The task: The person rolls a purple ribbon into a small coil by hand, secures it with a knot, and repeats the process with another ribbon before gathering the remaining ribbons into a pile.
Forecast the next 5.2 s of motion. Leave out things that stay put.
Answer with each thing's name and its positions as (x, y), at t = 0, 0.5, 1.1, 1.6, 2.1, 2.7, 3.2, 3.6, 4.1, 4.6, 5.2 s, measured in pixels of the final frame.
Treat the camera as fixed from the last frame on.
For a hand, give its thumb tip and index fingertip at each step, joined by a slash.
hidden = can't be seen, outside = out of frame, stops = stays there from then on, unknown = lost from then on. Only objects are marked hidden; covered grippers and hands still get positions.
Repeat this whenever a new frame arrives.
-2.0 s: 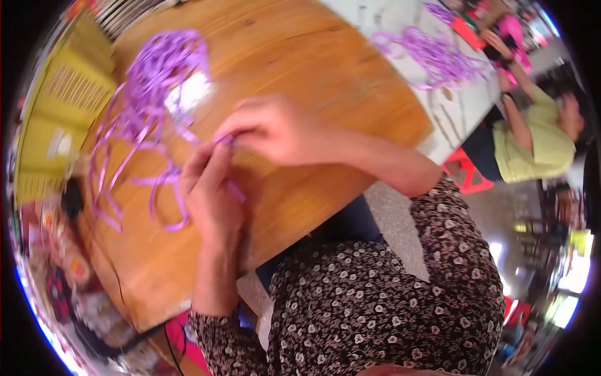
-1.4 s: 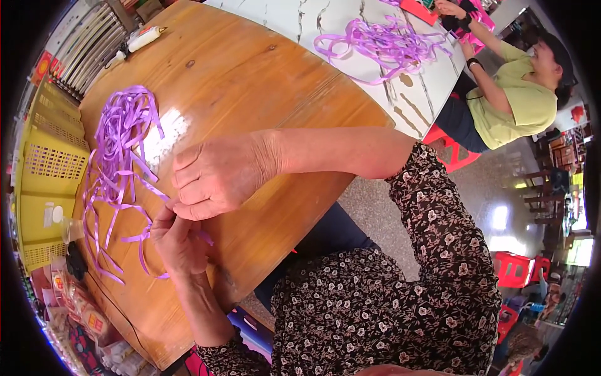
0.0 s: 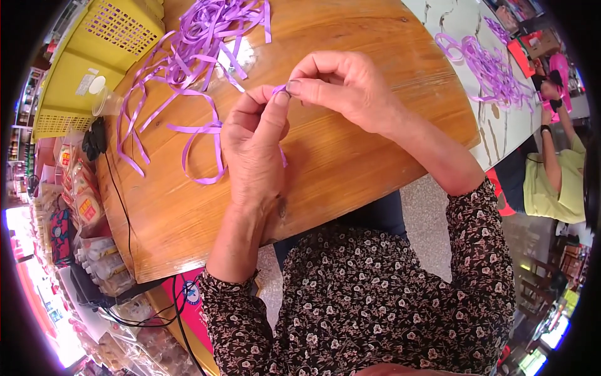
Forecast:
purple satin ribbon: (216, 130) (216, 133) (218, 131) (219, 131) (218, 131) (219, 130) (213, 132) (218, 129) (243, 64) (254, 104) (265, 113)
left hand: (283, 97)/(280, 94) (278, 98)/(281, 91) (286, 102)/(288, 96) (294, 105)/(291, 96) (282, 98)/(290, 99) (288, 102)/(291, 100) (277, 100)/(281, 99) (286, 100)/(291, 101) (217, 84)/(237, 84) (107, 131)/(119, 120) (226, 96)/(205, 76)
right hand: (294, 90)/(291, 89) (297, 89)/(290, 83) (306, 96)/(301, 91) (313, 89)/(310, 88) (313, 88)/(308, 83) (312, 99)/(310, 92) (323, 97)/(309, 76) (319, 100)/(308, 84) (277, 151)/(253, 115) (297, 100)/(286, 98) (307, 101)/(295, 96)

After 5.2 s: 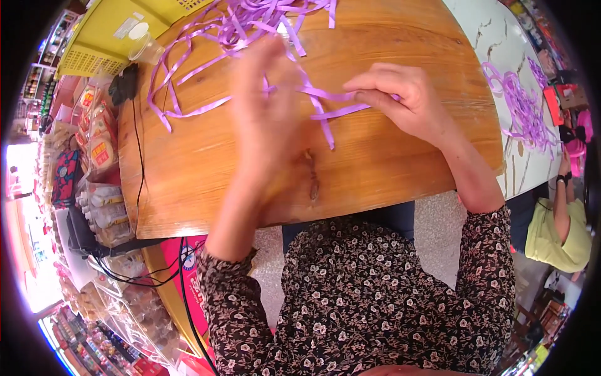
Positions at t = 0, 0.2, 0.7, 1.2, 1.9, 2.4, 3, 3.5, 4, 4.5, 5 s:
purple satin ribbon: (319, 93) (295, 103) (274, 87) (271, 88) (281, 83) (289, 80) (267, 88) (284, 81) (295, 75) (298, 74) (302, 72)
left hand: (285, 67)/(269, 42) (365, 73)/(366, 67) (342, 59)/(338, 39) (346, 79)/(347, 77) (358, 79)/(361, 77) (358, 84)/(358, 83) (350, 79)/(349, 75) (357, 82)/(353, 76) (360, 86)/(358, 77) (359, 86)/(363, 87) (357, 91)/(358, 96)
right hand: (362, 92)/(352, 85) (377, 81)/(370, 70) (377, 80)/(371, 70) (389, 80)/(383, 64) (392, 81)/(385, 65) (381, 91)/(373, 65) (384, 94)/(380, 82) (387, 90)/(371, 72) (378, 89)/(365, 70) (372, 90)/(365, 76) (380, 109)/(367, 87)

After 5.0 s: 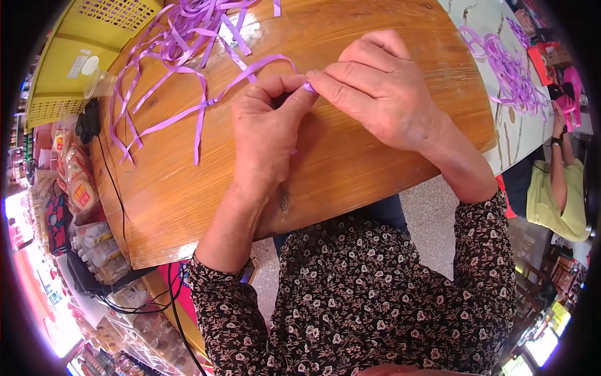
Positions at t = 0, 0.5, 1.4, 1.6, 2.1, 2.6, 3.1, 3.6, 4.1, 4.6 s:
purple satin ribbon: (244, 75) (249, 80) (241, 85) (240, 88) (240, 87) (242, 86) (247, 81) (248, 79) (251, 77) (304, 71)
left hand: (313, 82)/(315, 87) (319, 88)/(317, 88) (308, 79)/(310, 72) (306, 81)/(312, 72) (299, 78)/(310, 73) (304, 79)/(314, 77) (320, 85)/(318, 71) (320, 88)/(318, 79) (319, 87)/(321, 85) (290, 76)/(290, 75)
right hand: (343, 98)/(322, 76) (344, 81)/(337, 56) (333, 68)/(321, 70) (335, 69)/(323, 72) (328, 71)/(322, 59) (332, 83)/(327, 71) (344, 72)/(343, 66) (341, 86)/(322, 45) (341, 89)/(340, 75) (347, 70)/(345, 54)

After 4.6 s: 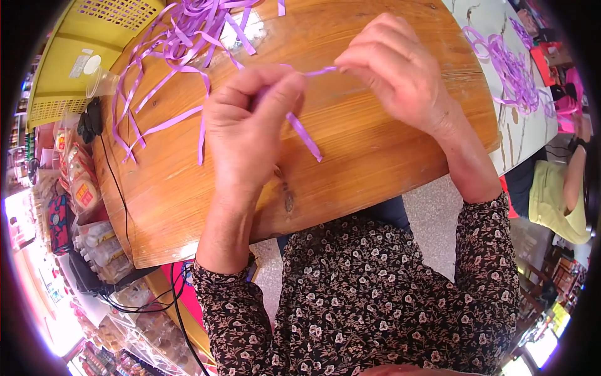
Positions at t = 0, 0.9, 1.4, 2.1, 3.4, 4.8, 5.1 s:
purple satin ribbon: (310, 73) (286, 64) (257, 74) (255, 139) (232, 114) (267, 192) (273, 184)
left hand: (296, 78)/(296, 77) (277, 83)/(270, 73) (215, 124)/(214, 112) (252, 143)/(273, 143) (117, 214)/(121, 209) (201, 166)/(199, 148) (231, 163)/(233, 145)
right hand: (352, 72)/(350, 57) outside outside (285, 146)/(261, 135) (468, 35)/(468, 32) (303, 117)/(269, 84) (290, 135)/(264, 96)

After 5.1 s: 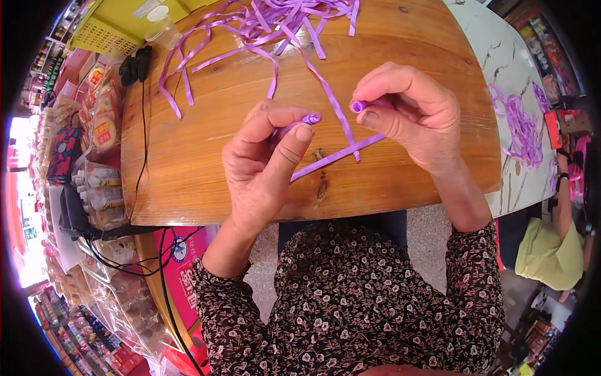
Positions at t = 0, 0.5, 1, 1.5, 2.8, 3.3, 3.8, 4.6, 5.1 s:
purple satin ribbon: (338, 156) (345, 149) (345, 149) (344, 149) (346, 146) (357, 137) (351, 150) (417, 133) hidden
left hand: (304, 130)/(311, 117) (329, 132)/(330, 123) (331, 133)/(331, 127) (333, 134)/(333, 126) (345, 135)/(348, 129) (345, 143)/(350, 132) (332, 113)/(340, 113) (299, 109)/(300, 86) (318, 112)/(323, 106)
right hand: (363, 122)/(359, 86) (360, 126)/(354, 108) (356, 130)/(352, 114) (355, 133)/(350, 116) (361, 133)/(359, 120) (365, 139)/(364, 123) (361, 118)/(351, 87) (467, 91)/(462, 84) (541, 124)/(547, 118)

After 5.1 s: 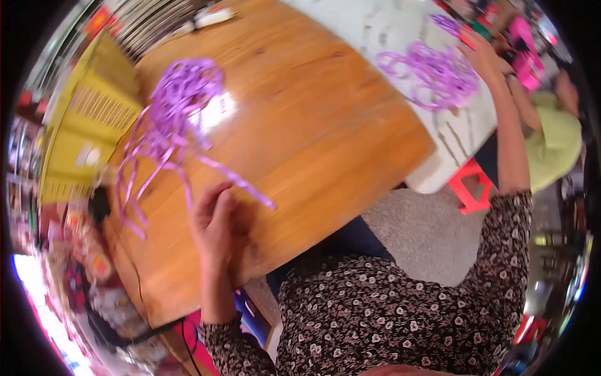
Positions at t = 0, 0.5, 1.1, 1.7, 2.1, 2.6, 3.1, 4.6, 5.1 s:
purple satin ribbon: (214, 164) (214, 164) (201, 139) (208, 146) (223, 178) (209, 164) (203, 169) (188, 197) (185, 198)
left hand: (224, 197)/(228, 188) (238, 185)/(237, 184) (259, 188)/(253, 188) (211, 184)/(185, 170) (225, 195)/(206, 177) (179, 186)/(163, 168) (225, 192)/(226, 186) (236, 190)/(238, 186) (232, 190)/(226, 183)
right hand: (457, 41)/(459, 31) (267, 78)/(261, 73) (175, 136)/(176, 128) (213, 140)/(201, 141) (226, 173)/(214, 169) (255, 159)/(246, 157) (256, 179)/(248, 172) (254, 173)/(242, 170) (246, 191)/(231, 189)

